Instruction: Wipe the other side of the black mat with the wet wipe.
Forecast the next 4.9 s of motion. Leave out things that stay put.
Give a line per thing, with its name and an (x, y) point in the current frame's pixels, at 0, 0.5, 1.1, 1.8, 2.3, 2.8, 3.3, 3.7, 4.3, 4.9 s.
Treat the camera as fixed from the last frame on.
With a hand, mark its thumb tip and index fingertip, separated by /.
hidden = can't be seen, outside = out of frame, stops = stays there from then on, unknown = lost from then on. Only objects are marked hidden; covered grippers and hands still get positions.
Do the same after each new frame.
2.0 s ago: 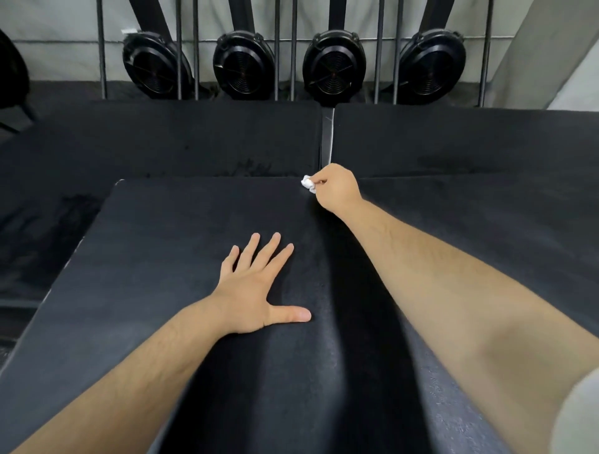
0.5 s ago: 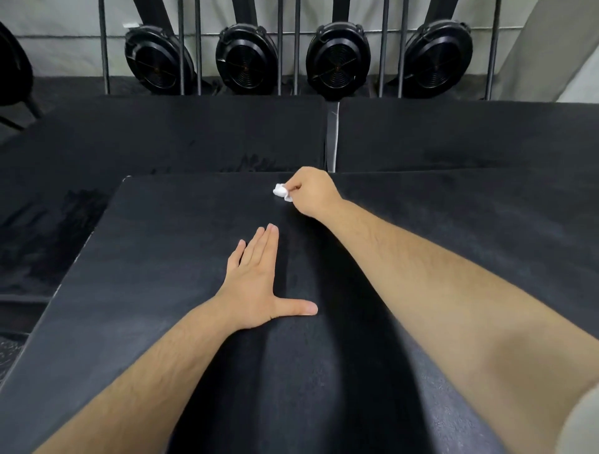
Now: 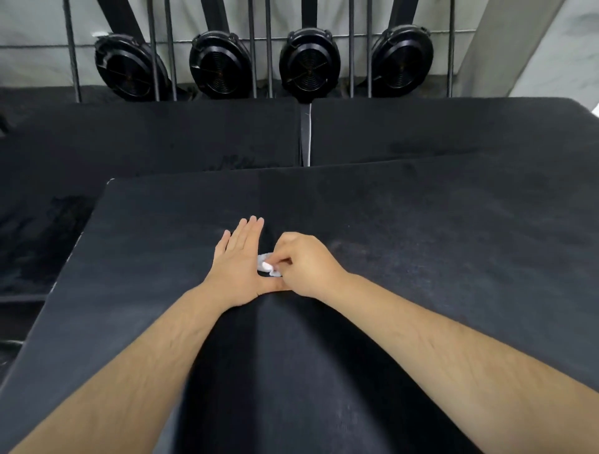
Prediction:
white wet wipe: (267, 265) (258, 300) (269, 267) (271, 293) (281, 293) (276, 354) (296, 325) (285, 371) (288, 386) outside
left hand: (292, 281)/(258, 215) (275, 312)/(252, 265) (272, 314)/(251, 265) (262, 325)/(250, 272) (258, 331)/(245, 288) (258, 365)/(244, 316) (254, 363)/(246, 317) (239, 411)/(232, 358) (235, 418)/(234, 367) outside
right hand: (279, 271)/(269, 272) (278, 305)/(264, 310) (285, 269)/(271, 273) (295, 294)/(286, 313) (301, 294)/(287, 300) (296, 356)/(290, 369) (318, 322)/(310, 339) (306, 373)/(307, 397) (311, 388)/(306, 402) outside

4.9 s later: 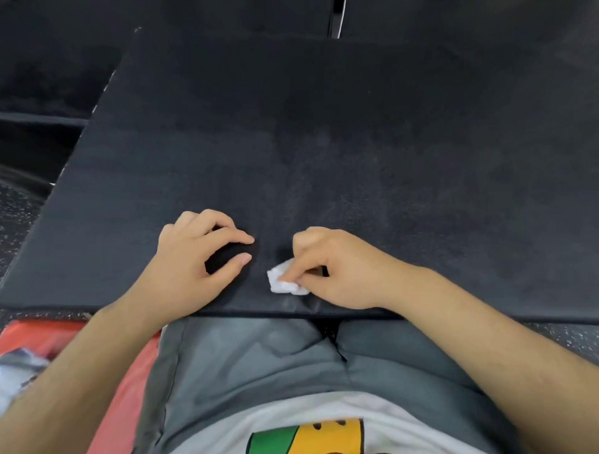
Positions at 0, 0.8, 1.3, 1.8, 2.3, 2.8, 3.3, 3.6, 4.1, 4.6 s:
white wet wipe: (285, 279) (274, 303) (206, 303) (217, 301) (262, 203) (219, 219) (255, 158) (251, 152) (223, 169) (230, 127)
left hand: (245, 256)/(251, 242) (225, 262)/(240, 248) (199, 266)/(225, 257) (192, 255)/(212, 239) (202, 248)/(215, 226) (206, 241)/(219, 230) (206, 212)/(207, 190) (206, 213)/(209, 192) (211, 184)/(200, 152) (213, 183)/(205, 161)
right hand: (303, 273)/(286, 289) (291, 289)/(268, 302) (222, 291)/(200, 305) (240, 297)/(217, 308) (279, 203)/(273, 216) (240, 225)/(232, 239) (275, 161)/(266, 171) (269, 156)/(260, 164) (248, 183)/(232, 189) (250, 122)/(235, 130)

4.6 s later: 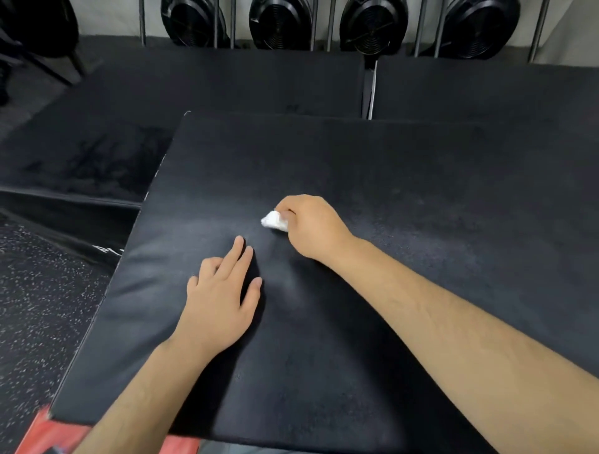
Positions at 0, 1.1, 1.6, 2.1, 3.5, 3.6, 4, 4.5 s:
white wet wipe: (274, 221) (287, 185) (263, 205) (307, 154) (297, 128) (282, 134) (264, 133) (252, 127)
left hand: (258, 281)/(248, 251) (258, 231)/(250, 203) (261, 231)/(252, 207) (266, 216)/(262, 171) (269, 184)/(255, 134) (269, 186)/(255, 138) (270, 184)/(255, 138) (270, 183)/(247, 135)
right hand: (294, 216)/(278, 222) (304, 189)/(295, 195) (286, 214)/(278, 220) (322, 164)/(314, 169) (316, 137)/(305, 136) (302, 142)/(293, 145) (272, 135)/(273, 139) (257, 127)/(260, 137)

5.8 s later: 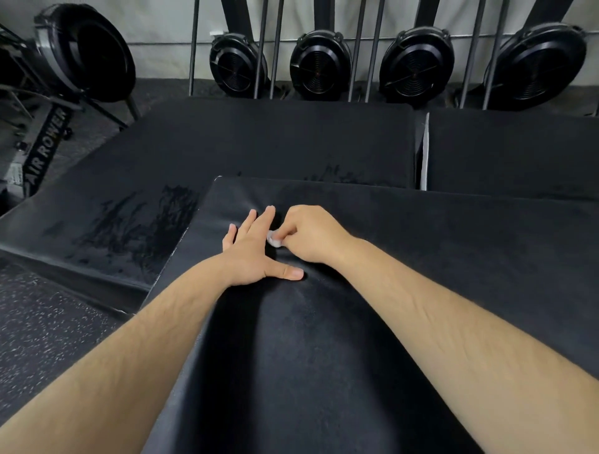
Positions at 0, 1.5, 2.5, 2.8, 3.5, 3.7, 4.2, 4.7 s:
white wet wipe: (273, 239) (283, 280) (282, 340) (262, 368) (277, 388) outside (264, 429) outside
left hand: (303, 272)/(273, 206) (267, 335)/(250, 280) (244, 404)/(238, 335) (243, 407)/(233, 342) outside/(233, 400) outside/(225, 430) outside/(224, 435) outside
right hand: (278, 237)/(277, 250) (290, 282)/(292, 287) (297, 343)/(293, 356) (290, 374)/(278, 392) (301, 396)/(291, 409) outside (284, 422)/(270, 453) outside

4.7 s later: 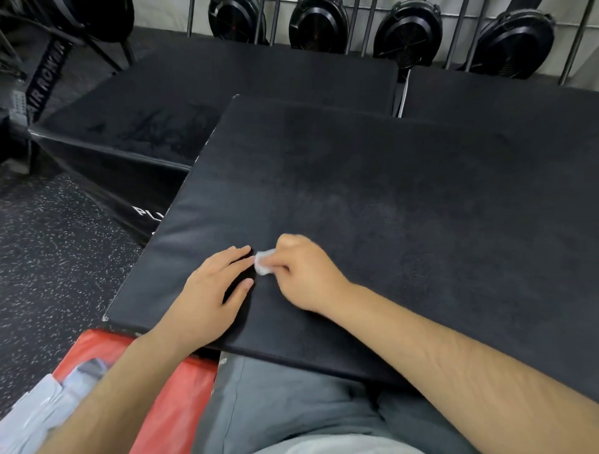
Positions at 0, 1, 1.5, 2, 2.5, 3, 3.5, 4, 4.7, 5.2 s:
white wet wipe: (263, 262) (250, 259) (219, 326) (188, 329) (174, 335) (214, 237) (199, 248) (241, 191) (228, 189) (259, 152)
left hand: (250, 281)/(254, 257) (236, 341)/(228, 278) (198, 336)/(204, 291) (175, 329)/(179, 298) (176, 338)/(172, 302) (171, 322)/(164, 285) (190, 291)/(189, 267) (199, 280)/(200, 259) (226, 227)/(217, 202) (232, 202)/(216, 188)
right hand: (282, 262)/(269, 278) (258, 256)/(243, 264) (237, 320)/(217, 330) (205, 319)/(184, 333) (186, 331)/(176, 348) (234, 238)/(223, 247) (225, 249)/(212, 258) (268, 206)/(252, 203) (252, 196)/(235, 202) (281, 166)/(265, 161)

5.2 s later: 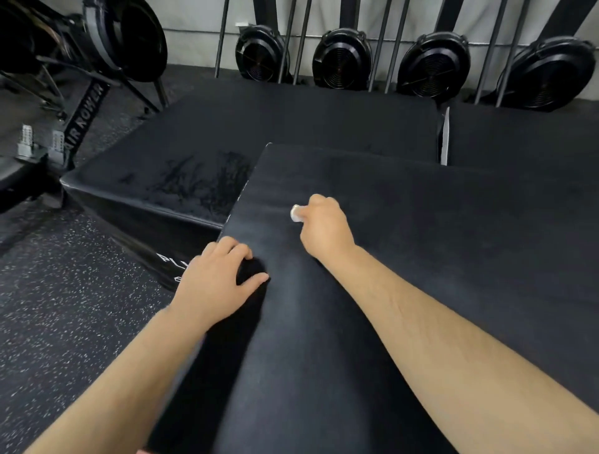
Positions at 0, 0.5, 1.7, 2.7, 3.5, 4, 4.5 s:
white wet wipe: (297, 213) (271, 219) (291, 147) (257, 157) (245, 195) (262, 197) (240, 224)
left hand: (268, 277)/(250, 256) (269, 278)/(261, 213) (265, 256)/(284, 192) (266, 256)/(283, 192) (266, 248)/(253, 212) (262, 249)/(244, 220) (231, 276)/(218, 248)
right hand: (322, 229)/(304, 223) (296, 224)/(287, 231) (296, 145)/(302, 154) (271, 158)/(271, 166) (269, 205)/(261, 202) (287, 206)/(275, 209) (264, 241)/(247, 243)

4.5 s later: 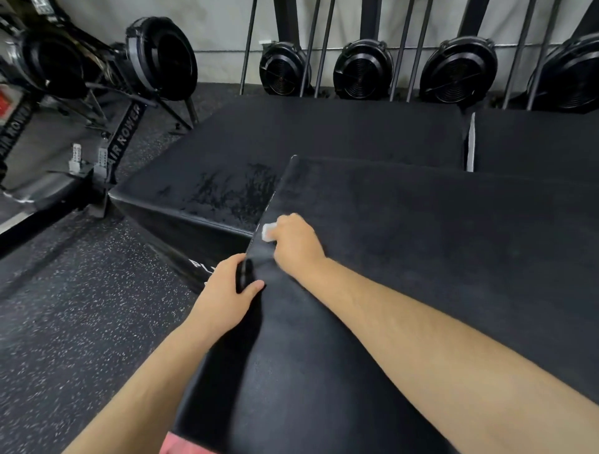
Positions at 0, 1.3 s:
white wet wipe: (269, 232) (262, 261)
left hand: (260, 281)/(248, 255) (234, 314)/(226, 286)
right hand: (291, 249)/(275, 251) (285, 265)/(282, 277)

